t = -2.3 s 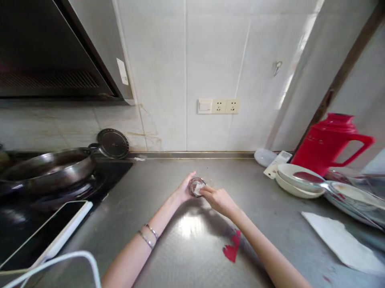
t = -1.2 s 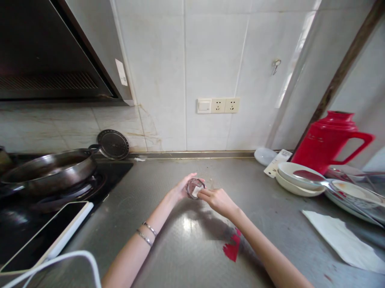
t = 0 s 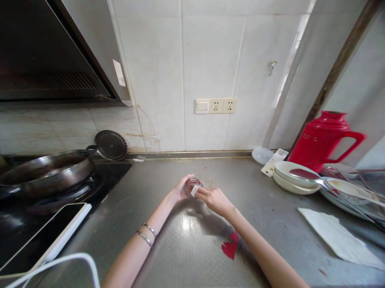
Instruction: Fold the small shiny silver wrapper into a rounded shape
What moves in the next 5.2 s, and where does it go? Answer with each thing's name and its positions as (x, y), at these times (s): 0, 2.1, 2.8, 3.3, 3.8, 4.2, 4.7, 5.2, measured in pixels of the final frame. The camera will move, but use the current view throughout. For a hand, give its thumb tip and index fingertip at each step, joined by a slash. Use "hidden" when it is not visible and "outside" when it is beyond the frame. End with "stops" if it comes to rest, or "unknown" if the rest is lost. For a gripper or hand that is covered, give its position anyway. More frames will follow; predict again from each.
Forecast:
right hand: (204, 197)/(195, 197) (191, 201)/(188, 192) (193, 198)/(191, 192) (191, 198)/(190, 186) (193, 199)/(189, 193) (194, 199)/(189, 194) (194, 197)/(190, 196) (195, 196)/(192, 195)

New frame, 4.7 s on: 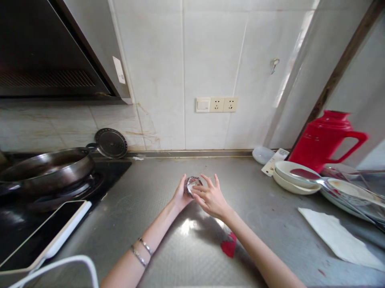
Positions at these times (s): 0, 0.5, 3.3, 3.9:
left hand: (187, 175)/(196, 181) (188, 177)/(196, 181) (184, 183)/(190, 183) (186, 181)/(192, 180)
right hand: (194, 195)/(190, 194) (195, 195)/(192, 193) (200, 201)/(187, 190) (199, 196)/(194, 182)

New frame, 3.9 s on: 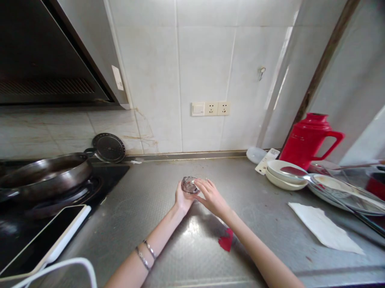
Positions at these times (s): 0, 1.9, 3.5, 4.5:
small shiny faceted glass cup: (190, 185) hidden hidden (193, 194)
small folded white wipe: (196, 186) (187, 188) (184, 191) (187, 182)
right hand: (197, 195)/(192, 183) (192, 196)/(185, 189) (190, 203)/(181, 193) (193, 187)/(186, 185)

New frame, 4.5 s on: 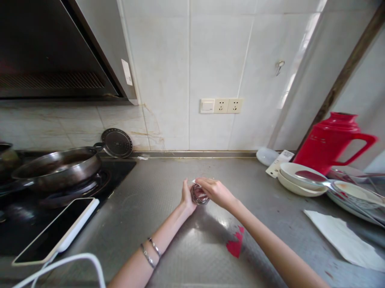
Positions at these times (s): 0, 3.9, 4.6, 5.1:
small shiny faceted glass cup: (200, 194) (192, 188) (191, 188) (197, 187)
small folded white wipe: (195, 182) (208, 188) (207, 204) (207, 203)
left hand: (189, 178)/(199, 183) (185, 181)/(191, 181) (187, 182)/(191, 179) (192, 181)/(196, 181)
right hand: (201, 187)/(194, 184) (209, 190)/(204, 190) (201, 194)/(199, 196) (200, 188)/(202, 198)

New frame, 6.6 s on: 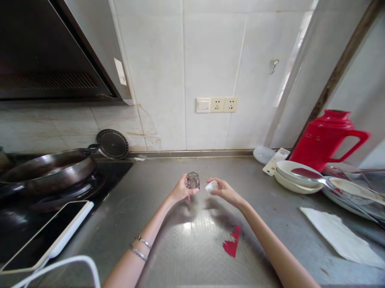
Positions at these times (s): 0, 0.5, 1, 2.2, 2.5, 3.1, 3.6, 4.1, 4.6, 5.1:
small shiny faceted glass cup: (192, 181) (197, 186) stops
small folded white wipe: (211, 186) (204, 177) (198, 180) (201, 183) stops
left hand: (199, 190)/(194, 177) (202, 198)/(199, 179) stops
right hand: (212, 192)/(207, 184) (208, 180)/(201, 176) (205, 186)/(194, 180) (208, 189)/(199, 185) (207, 186)/(198, 182) (208, 190)/(198, 183) stops

